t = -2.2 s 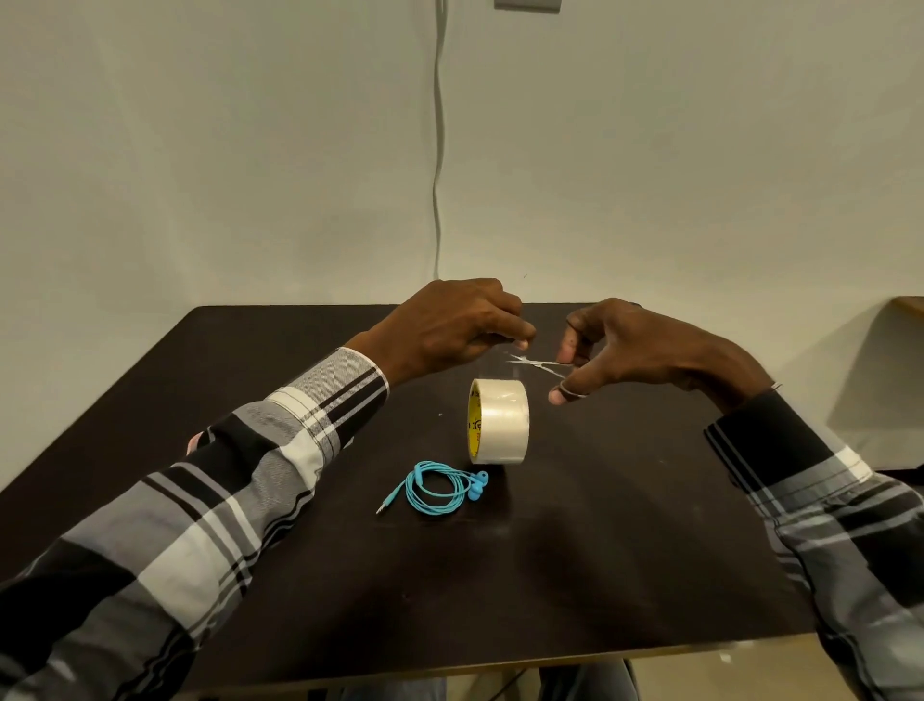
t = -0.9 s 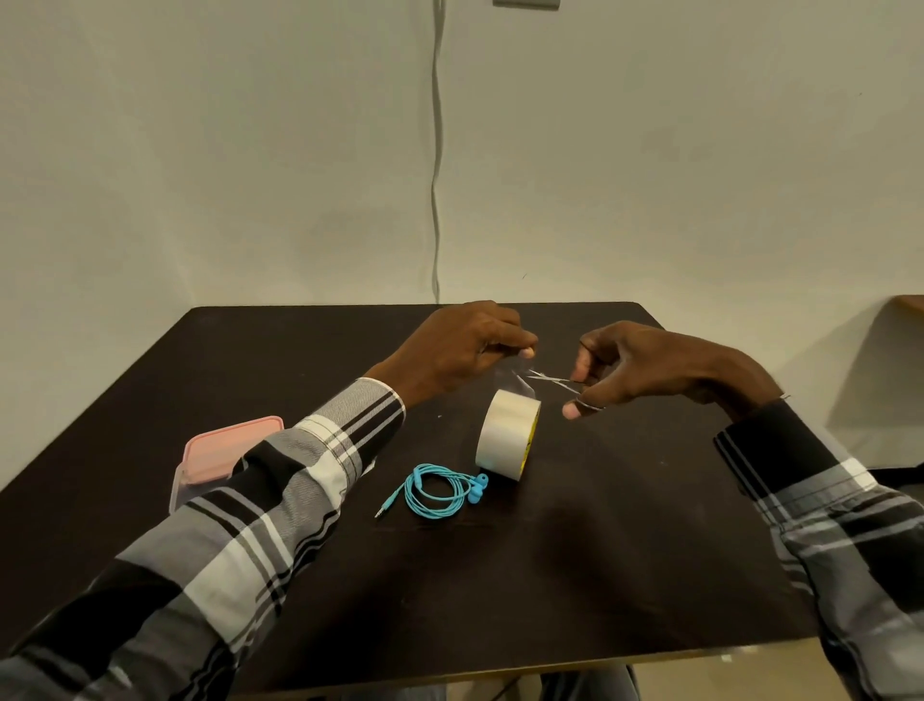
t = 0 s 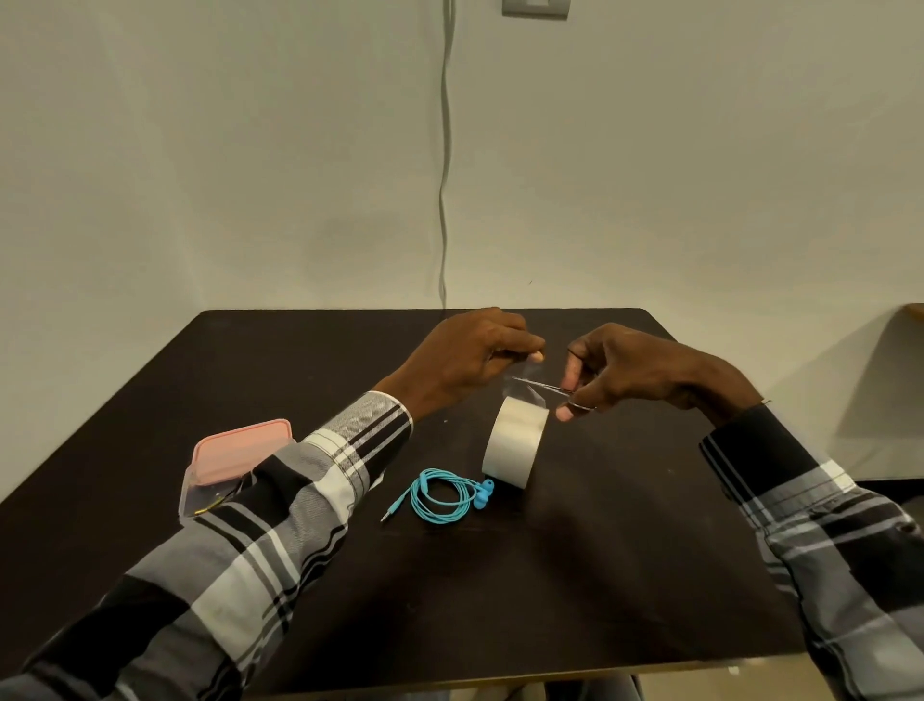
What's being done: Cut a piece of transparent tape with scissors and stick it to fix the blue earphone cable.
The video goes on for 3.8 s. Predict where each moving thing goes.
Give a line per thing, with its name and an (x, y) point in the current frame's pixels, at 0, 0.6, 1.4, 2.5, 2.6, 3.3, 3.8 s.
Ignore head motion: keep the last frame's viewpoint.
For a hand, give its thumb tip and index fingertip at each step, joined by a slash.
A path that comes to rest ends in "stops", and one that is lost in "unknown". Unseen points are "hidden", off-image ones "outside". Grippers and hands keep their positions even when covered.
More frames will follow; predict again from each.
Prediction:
roll of transparent tape with yellow core: (515, 441) (513, 438) (537, 430) (559, 434) (558, 434) (555, 442) (555, 442)
small metal scissors: (550, 389) (545, 386) (586, 386) (557, 407) (558, 406) (547, 419) (547, 419)
piece of transparent tape: (525, 369) (495, 357) (479, 367) (496, 383) (502, 387) (492, 400) (469, 415)
left hand: (537, 349)/(543, 343) (535, 412)/(486, 329) (534, 425)/(483, 358) (534, 418)/(494, 367) (503, 404)/(495, 371) (456, 397)/(483, 381) (439, 410)/(466, 397)
right hand: (558, 414)/(569, 394) (552, 412)/(563, 396) (577, 415)/(601, 409) (555, 421)/(573, 411) (561, 415)/(577, 407) (525, 372)/(540, 373) (476, 414)/(493, 391)

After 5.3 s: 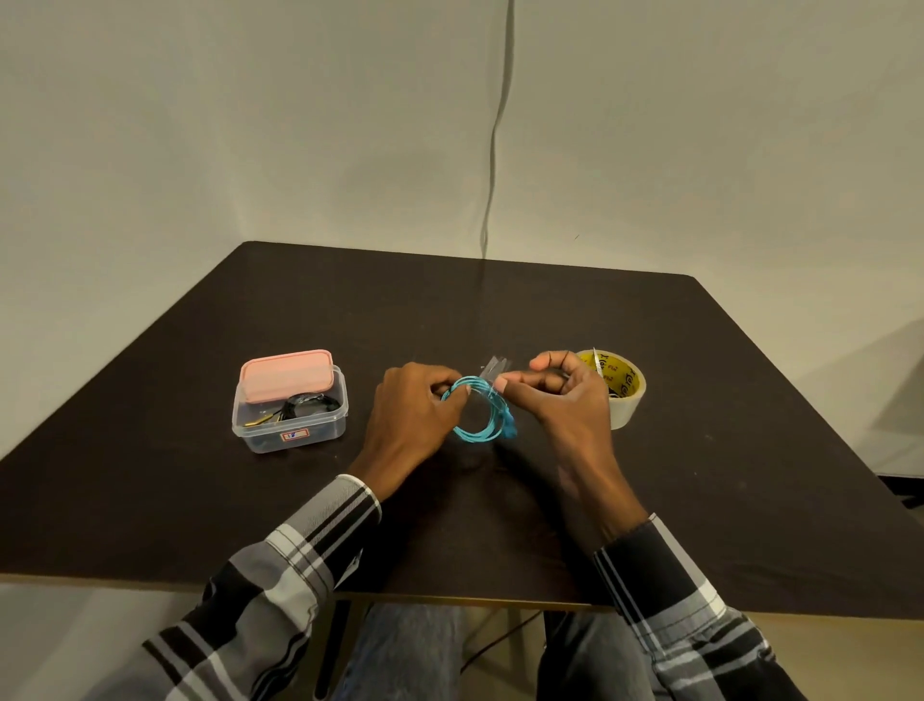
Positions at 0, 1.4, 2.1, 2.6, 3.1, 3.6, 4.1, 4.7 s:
piece of transparent tape: (495, 371) (511, 355) (506, 357) (506, 354) (501, 356) (488, 371) (489, 383) (486, 374)
coiled blue earphones: (478, 409) (500, 406) (503, 412) (503, 409) (509, 408) (506, 410) (489, 416) (487, 414)
left hand: (468, 382)/(470, 388) (492, 371)/(502, 363) (498, 360)/(508, 380) (501, 361)/(511, 366) (505, 371)/(510, 366) (496, 376)/(501, 391) (491, 368)/(485, 393) (487, 375)/(465, 326)
right hand: (500, 383)/(528, 363) (496, 369)/(522, 327) (498, 383)/(529, 322) (503, 376)/(512, 345) (507, 382)/(530, 343) (505, 394)/(528, 350) (501, 402)/(491, 381) (499, 396)/(497, 370)

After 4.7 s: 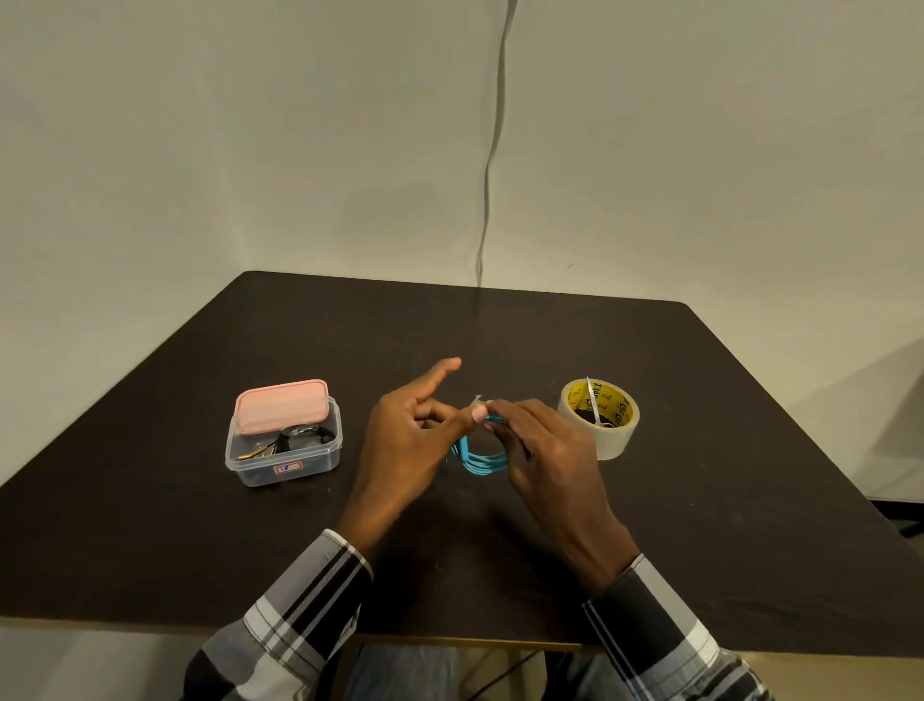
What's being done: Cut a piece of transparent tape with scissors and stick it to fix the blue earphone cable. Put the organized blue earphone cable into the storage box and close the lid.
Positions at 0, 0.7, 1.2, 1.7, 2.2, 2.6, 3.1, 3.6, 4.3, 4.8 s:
piece of transparent tape: (479, 406) (480, 415) (479, 424) (485, 417) (467, 405) (366, 361) (279, 389) hidden hidden hidden
coiled blue earphones: (481, 447) (486, 445) (481, 455) (492, 450) (472, 438) (379, 391) (295, 415) (303, 434) (307, 447) (307, 447)
pink box lid: (283, 406) (283, 406) (283, 406) (283, 406) (283, 406) (283, 406) (283, 406) (283, 406) (283, 406) (248, 374)
left hand: (480, 407)/(458, 358) (473, 419)/(485, 433) (475, 428)/(486, 450) (496, 434)/(493, 406) (456, 427)/(456, 404) (352, 375)/(352, 357) (268, 402)/(260, 393) (273, 406)/(262, 396) (220, 392)/(223, 412) (212, 385)/(220, 371)
right hand: (492, 429)/(491, 401) (491, 429)/(481, 398) (493, 444)/(485, 414) (496, 421)/(488, 405) (486, 419)/(493, 401) (399, 381)/(406, 374) (311, 397)/(318, 399) (298, 407)/(316, 407) (333, 383)/(331, 390) (323, 345)/(320, 365)

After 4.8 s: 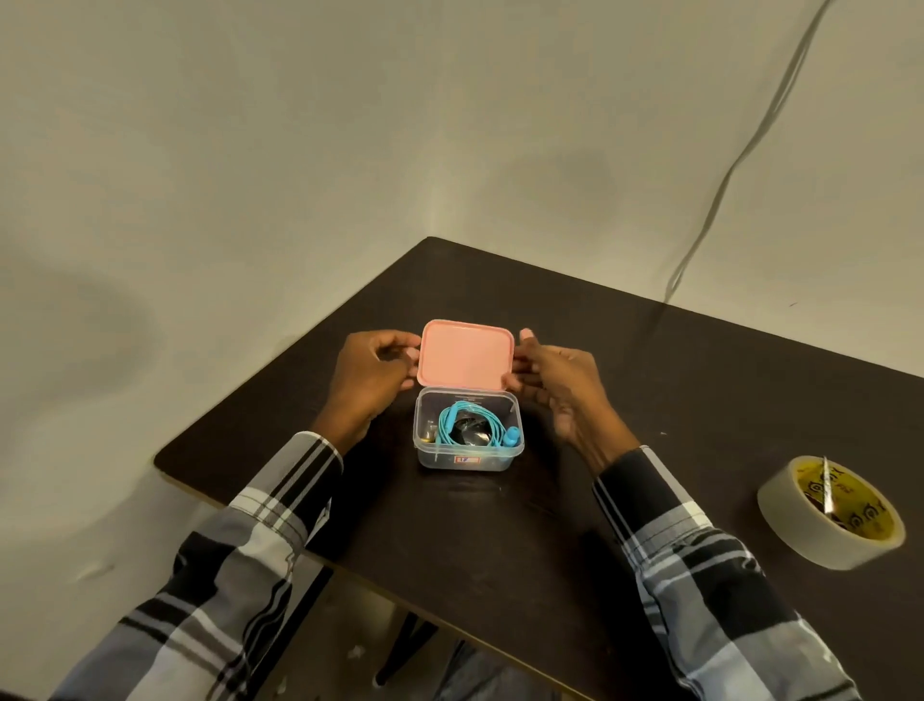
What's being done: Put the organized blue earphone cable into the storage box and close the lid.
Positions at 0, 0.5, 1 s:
pink box lid: (466, 356) (489, 444) (488, 469)
left hand: (411, 349)/(419, 338) (417, 387)/(411, 374) (420, 408)/(413, 383)
right hand: (520, 337)/(510, 356) (528, 395)/(530, 389) (521, 415)/(520, 403)

